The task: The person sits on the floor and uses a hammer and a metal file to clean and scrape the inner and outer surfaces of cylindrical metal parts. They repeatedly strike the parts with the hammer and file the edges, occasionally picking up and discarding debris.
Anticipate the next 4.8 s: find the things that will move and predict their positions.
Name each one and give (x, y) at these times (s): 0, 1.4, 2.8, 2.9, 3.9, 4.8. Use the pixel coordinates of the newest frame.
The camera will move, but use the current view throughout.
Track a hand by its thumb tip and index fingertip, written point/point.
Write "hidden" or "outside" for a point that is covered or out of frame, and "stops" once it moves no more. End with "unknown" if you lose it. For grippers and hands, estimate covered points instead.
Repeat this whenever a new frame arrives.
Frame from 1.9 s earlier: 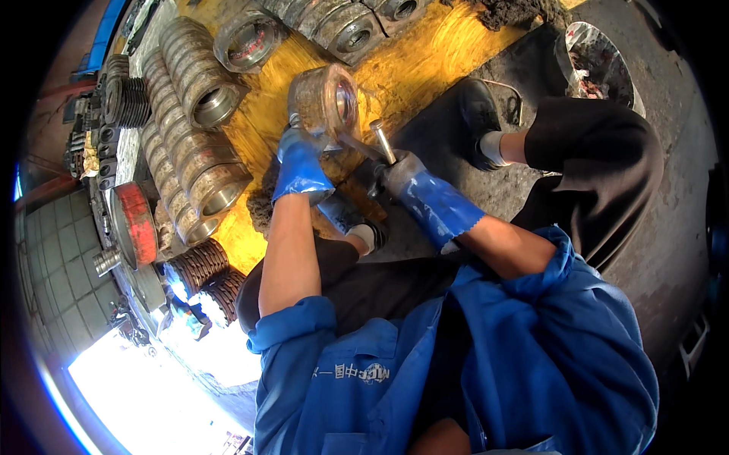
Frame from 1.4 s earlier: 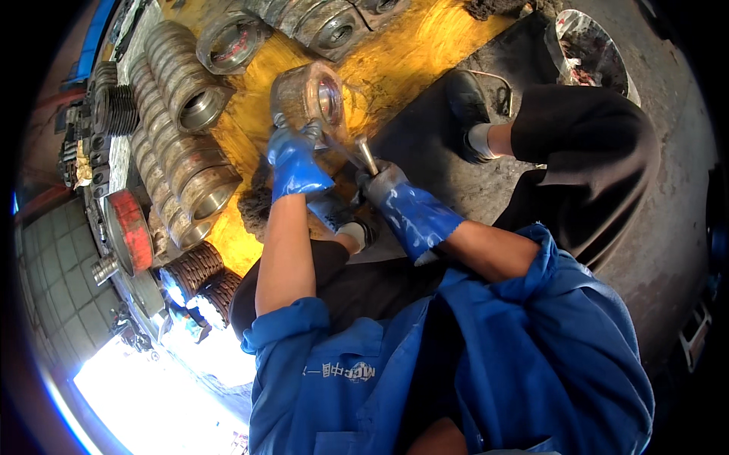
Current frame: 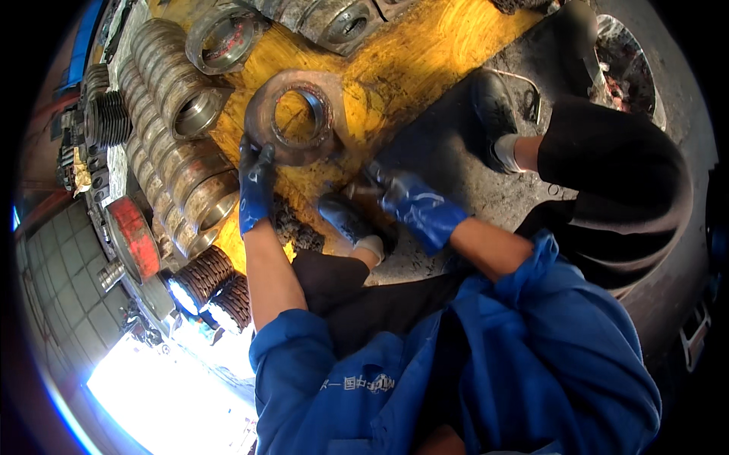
flat metal file with T-handle clamp: (359, 162) (318, 159) (372, 95) (371, 98) (372, 163) (363, 130)
left hand: (271, 146)/(255, 131) (286, 141)/(258, 130) (304, 135)/(263, 126) (302, 136)/(262, 127) (292, 138)/(259, 127) (275, 145)/(253, 134)
right hand: (379, 184)/(374, 171) (346, 190)/(325, 156) (370, 103)/(368, 121) (372, 105)/(369, 124) (376, 176)/(373, 154) (386, 143)/(371, 128)

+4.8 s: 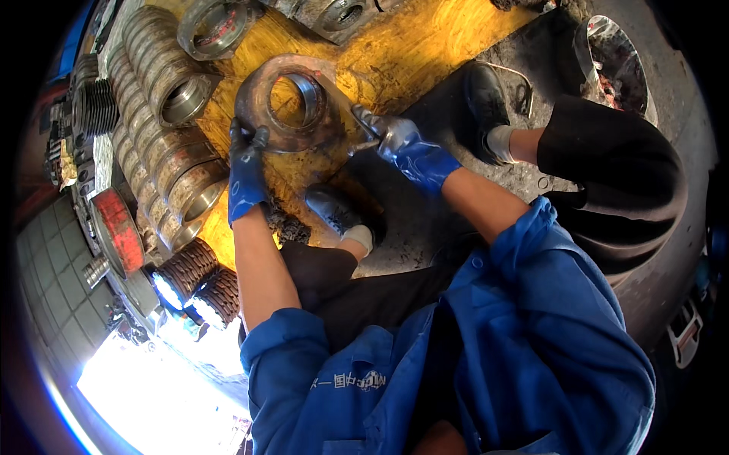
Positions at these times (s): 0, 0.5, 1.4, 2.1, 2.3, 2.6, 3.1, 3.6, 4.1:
flat metal file with T-handle clamp: (353, 116) (348, 122) (309, 152) (343, 115) (350, 93) (337, 58) (297, 79) (365, 80) (332, 115)
left hand: (264, 130)/(241, 119) (269, 127)/(244, 118) (276, 124)/(249, 114) stops
right hand: (376, 130)/(361, 114) (368, 150)/(360, 132) (347, 182)/(318, 152) (341, 129)/(337, 108) (367, 120)/(363, 114) (336, 72)/(333, 77) (318, 76)/(327, 74) (369, 89)/(368, 88) (334, 112)/(318, 114)

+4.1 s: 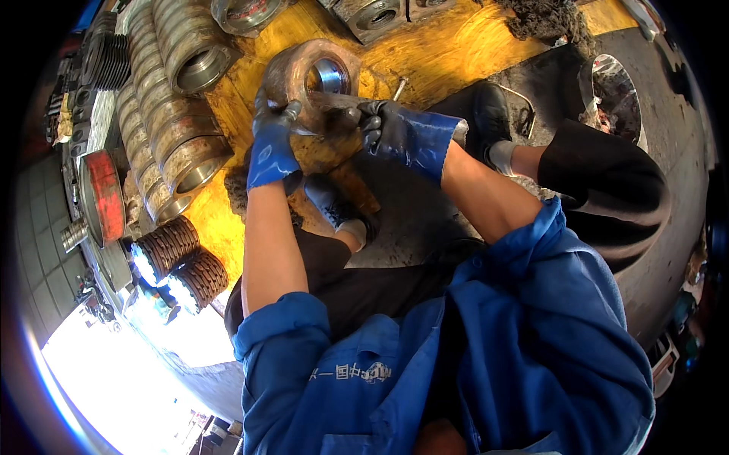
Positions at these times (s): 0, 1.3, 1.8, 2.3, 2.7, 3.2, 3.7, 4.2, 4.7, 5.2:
rusty cylindrical metal bearing housing: (311, 84) (310, 89) (309, 91) (303, 90) (311, 89) (304, 92) (327, 84) (334, 86) stops
flat metal file with T-handle clamp: (352, 106) (391, 142) (394, 141) (382, 147) (396, 113) (374, 116) hidden (644, 165) (614, 190) (635, 174)
left hand: (297, 103)/(265, 91) (298, 104)/(263, 90) (299, 102)/(265, 91) (301, 100)/(268, 88) (302, 90)/(280, 84) (303, 102)/(279, 86) (339, 98)/(304, 89) (336, 125)/(324, 99) (323, 109)/(293, 86) unknown
right hand: (355, 102)/(339, 102) (394, 147)/(390, 154) (396, 148)/(388, 155) (389, 157)/(382, 160) (413, 125)/(403, 119) (397, 117)/(379, 111) unknown

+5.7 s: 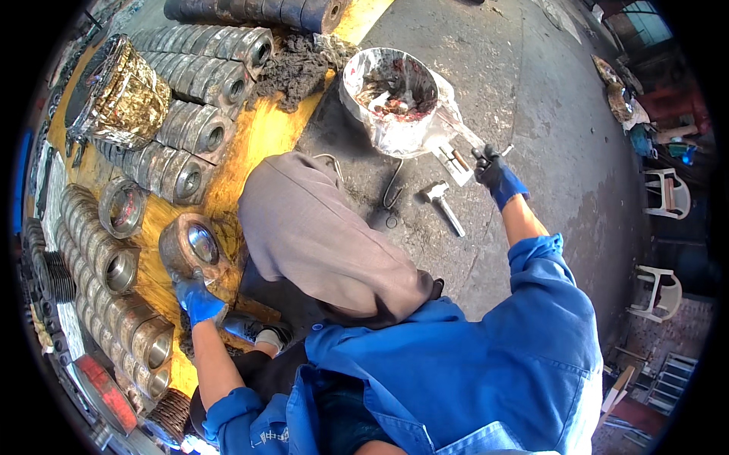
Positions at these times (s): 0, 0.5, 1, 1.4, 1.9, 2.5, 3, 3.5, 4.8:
flat metal file with T-handle clamp: (475, 143) (465, 106) (201, 228) (244, 270) (248, 286) (237, 276) (232, 267) (219, 264) (214, 229)
left hand: (194, 271)/(170, 267) (199, 271)/(178, 270) (200, 270)/(173, 268) (216, 257)/(207, 256) (217, 255)/(224, 257) (209, 240)/(216, 246) (216, 242)/(225, 240) (205, 243)/(215, 232) (207, 217)/(213, 212)
right hand: (488, 145)/(484, 152) (474, 80)/(461, 80) (210, 246)/(201, 226) (247, 270)/(237, 268) (259, 289)/(252, 284) (249, 288)/(236, 273) (244, 286)/(241, 271) (234, 276)/(225, 265) (232, 248)/(232, 245)

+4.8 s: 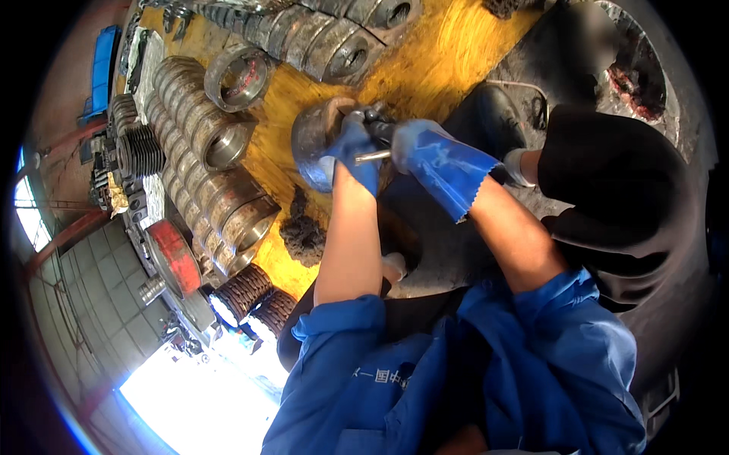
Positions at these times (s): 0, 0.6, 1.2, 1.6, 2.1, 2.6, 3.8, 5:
flat metal file with T-handle clamp: (376, 131) (408, 214) (409, 182) (417, 188) (422, 186) (421, 180) hidden (652, 189)
left hand: (366, 112)/(376, 107) (392, 185)/(401, 186) (384, 148)/(392, 144) (395, 160)/(404, 160) (395, 161)/(405, 163) (390, 167)/(402, 166) (389, 179)/(398, 167) (391, 183)/(398, 174)
right hand: (400, 166)/(398, 160) (429, 224)/(407, 211) (436, 208)/(408, 188) (446, 209)/(422, 194) (425, 201)/(411, 190) (416, 192)/(406, 188) unknown

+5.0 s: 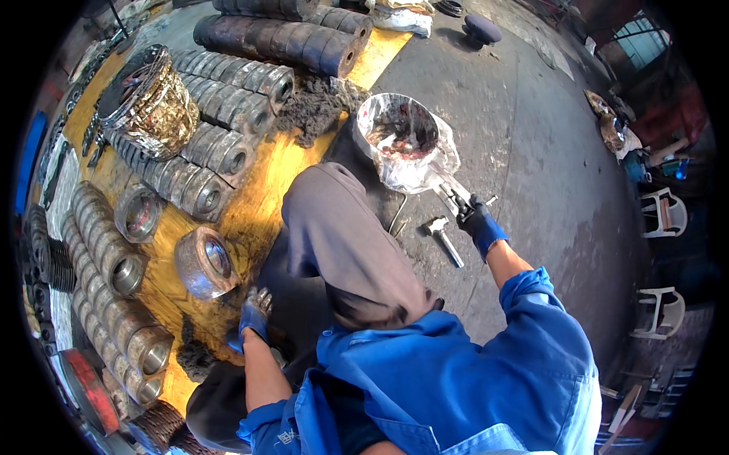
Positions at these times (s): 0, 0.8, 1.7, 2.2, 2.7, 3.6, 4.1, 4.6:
flat metal file with T-handle clamp: (461, 202) (479, 182) (255, 230) (233, 252) (227, 250) (236, 247) (229, 249) (235, 264)
left hand: (251, 290)/(257, 286) (256, 288)/(261, 285) (262, 270)/(269, 267) (256, 274)/(263, 261) (248, 270)/(254, 257) (224, 247)/(225, 240) (221, 245)/(223, 239) (222, 258)/(226, 251)
right hand: (474, 194)/(466, 197) (487, 196)/(483, 183) (275, 215)/(265, 219) (241, 242)/(223, 259) (226, 243)/(221, 241) (219, 219)/(214, 221) (395, 188)/(396, 184) (441, 253)/(446, 251)

